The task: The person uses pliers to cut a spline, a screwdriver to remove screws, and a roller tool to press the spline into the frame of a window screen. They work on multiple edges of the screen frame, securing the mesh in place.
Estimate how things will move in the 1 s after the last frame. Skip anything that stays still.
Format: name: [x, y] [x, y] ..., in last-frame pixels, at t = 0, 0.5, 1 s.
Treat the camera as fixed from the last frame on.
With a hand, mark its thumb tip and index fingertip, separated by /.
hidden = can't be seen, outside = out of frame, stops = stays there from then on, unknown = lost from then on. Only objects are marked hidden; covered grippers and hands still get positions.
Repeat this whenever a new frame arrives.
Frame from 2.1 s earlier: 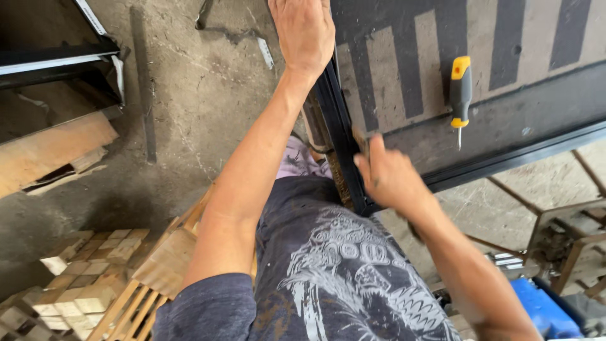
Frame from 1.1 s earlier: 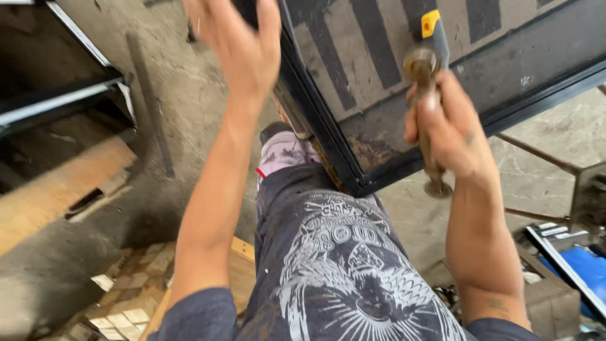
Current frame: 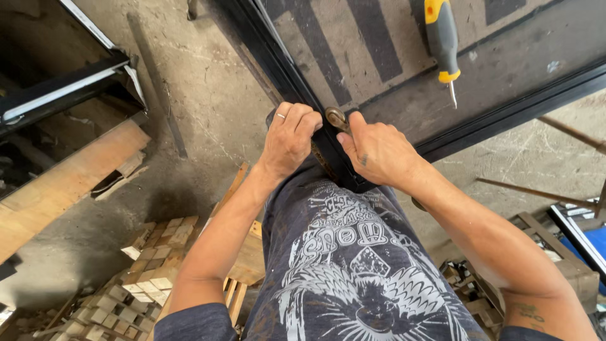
wooden-handled spline roller: [367, 153] [355, 139] [353, 128]
left hand: [315, 125]/[317, 123] [307, 119]/[304, 119] [162, 59]/[158, 45]
right hand: [342, 141]/[359, 135] [332, 132]/[351, 124] [325, 103]/[337, 82]

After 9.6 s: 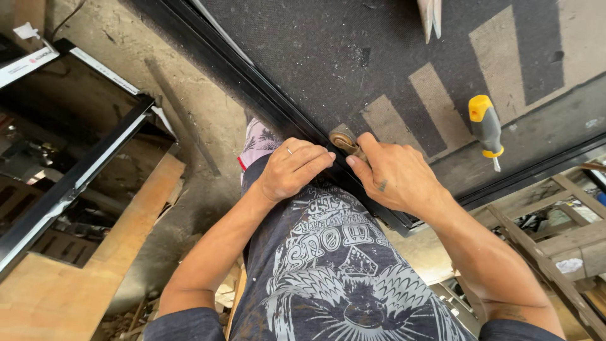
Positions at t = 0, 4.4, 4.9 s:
wooden-handled spline roller: [371, 169] [242, 74] [183, 1]
gray rubber spline: [218, 30] hidden outside
right hand: [352, 158]/[368, 151] [194, 38]/[213, 17] [158, 7]/outside

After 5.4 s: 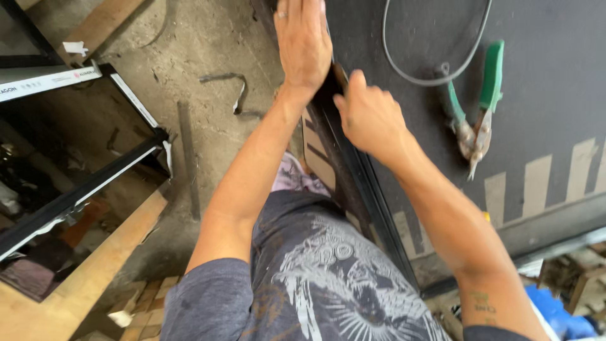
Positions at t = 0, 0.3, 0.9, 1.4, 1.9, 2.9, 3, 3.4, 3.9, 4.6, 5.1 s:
wooden-handled spline roller: [356, 106] [361, 114] [356, 122] [342, 88] [334, 64] [331, 61] [334, 66] [331, 62] [354, 99] [440, 186] [440, 186]
gray and yellow screwdriver: [487, 218] [487, 218] [487, 218] [487, 218] [487, 218] [487, 218] [487, 218] [487, 218] [487, 218] [487, 218] [538, 232]
gray rubber spline: [412, 81] [399, 70] [391, 53] [387, 39] [385, 19] [385, 28] [386, 32] [376, 45] [351, 54] [464, 78] [464, 78]
left hand: [323, 7]/outside outside outside outside outside outside outside [263, 33]/[284, 50] [297, 94]/[299, 87] [440, 126]/[458, 111] [398, 144]/[403, 139]
right hand: [341, 113]/[361, 106] [345, 115]/[364, 112] [328, 97]/[348, 91] [320, 80]/[340, 71] [312, 62]/[333, 45] [314, 60]/[335, 53] [314, 59]/[335, 52] [314, 60]/[334, 53] [343, 94]/[361, 85] [468, 214]/[487, 206] [527, 249]/[523, 246]

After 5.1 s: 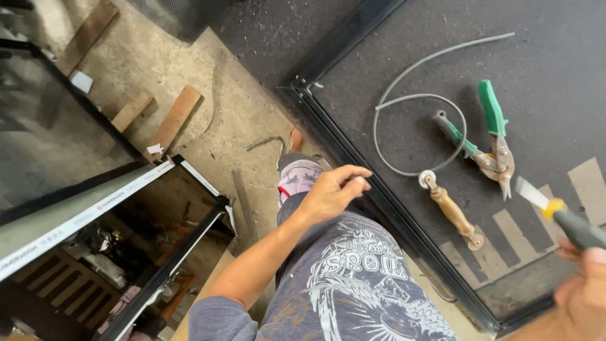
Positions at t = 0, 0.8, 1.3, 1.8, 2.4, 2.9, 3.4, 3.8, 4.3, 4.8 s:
wooden-handled spline roller: [452, 210] [452, 210] [452, 210] [452, 210] [452, 210] [452, 210] [452, 210] [406, 192] [457, 146] [465, 138]
gray and yellow screwdriver: [576, 227] [362, 155] [357, 148] [360, 160] [353, 159] [539, 317] [361, 191] [359, 146] [192, 40] [215, 43]
green-handled snips: [490, 152] [490, 152] [490, 152] [490, 152] [490, 152] [490, 152] [490, 152] [490, 152] [436, 138] [442, 144]
gray rubber spline: [417, 96] [417, 96] [417, 96] [417, 96] [417, 96] [417, 96] [417, 96] [384, 85] outside [254, 50]
left hand: [360, 181]/[368, 173] [321, 107]/[341, 114] [319, 104]/[340, 109] [323, 110]/[342, 114] [329, 116]/[347, 121] [370, 181]/[377, 165] [402, 213]/[405, 192] [367, 160]/[367, 154] [199, 23]/[188, 23] [208, 60]/[194, 22]
right hand: [554, 255]/[553, 251] [330, 125]/[327, 101] [321, 114]/[318, 89] [328, 120]/[327, 95] [346, 122]/[346, 99] [543, 309]/[563, 304] [393, 232]/[416, 219] [407, 210]/[424, 197] [435, 156]/[468, 141] [442, 149]/[468, 145]

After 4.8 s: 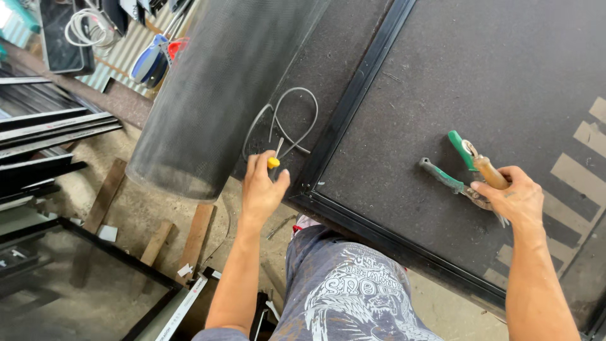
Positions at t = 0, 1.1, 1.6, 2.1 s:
wooden-handled spline roller: [490, 173] [348, 95] [361, 101] [361, 101]
gray and yellow screwdriver: [274, 163] [280, 175] stops
green-handled snips: [473, 185] [323, 108] [345, 126] [345, 126]
left hand: [282, 172]/[271, 152] [314, 134]/[309, 128] [347, 168]/[343, 151] [376, 188]/[371, 162]
right hand: [477, 186]/[496, 177] [339, 108]/[360, 100] [376, 139]/[385, 121] outside

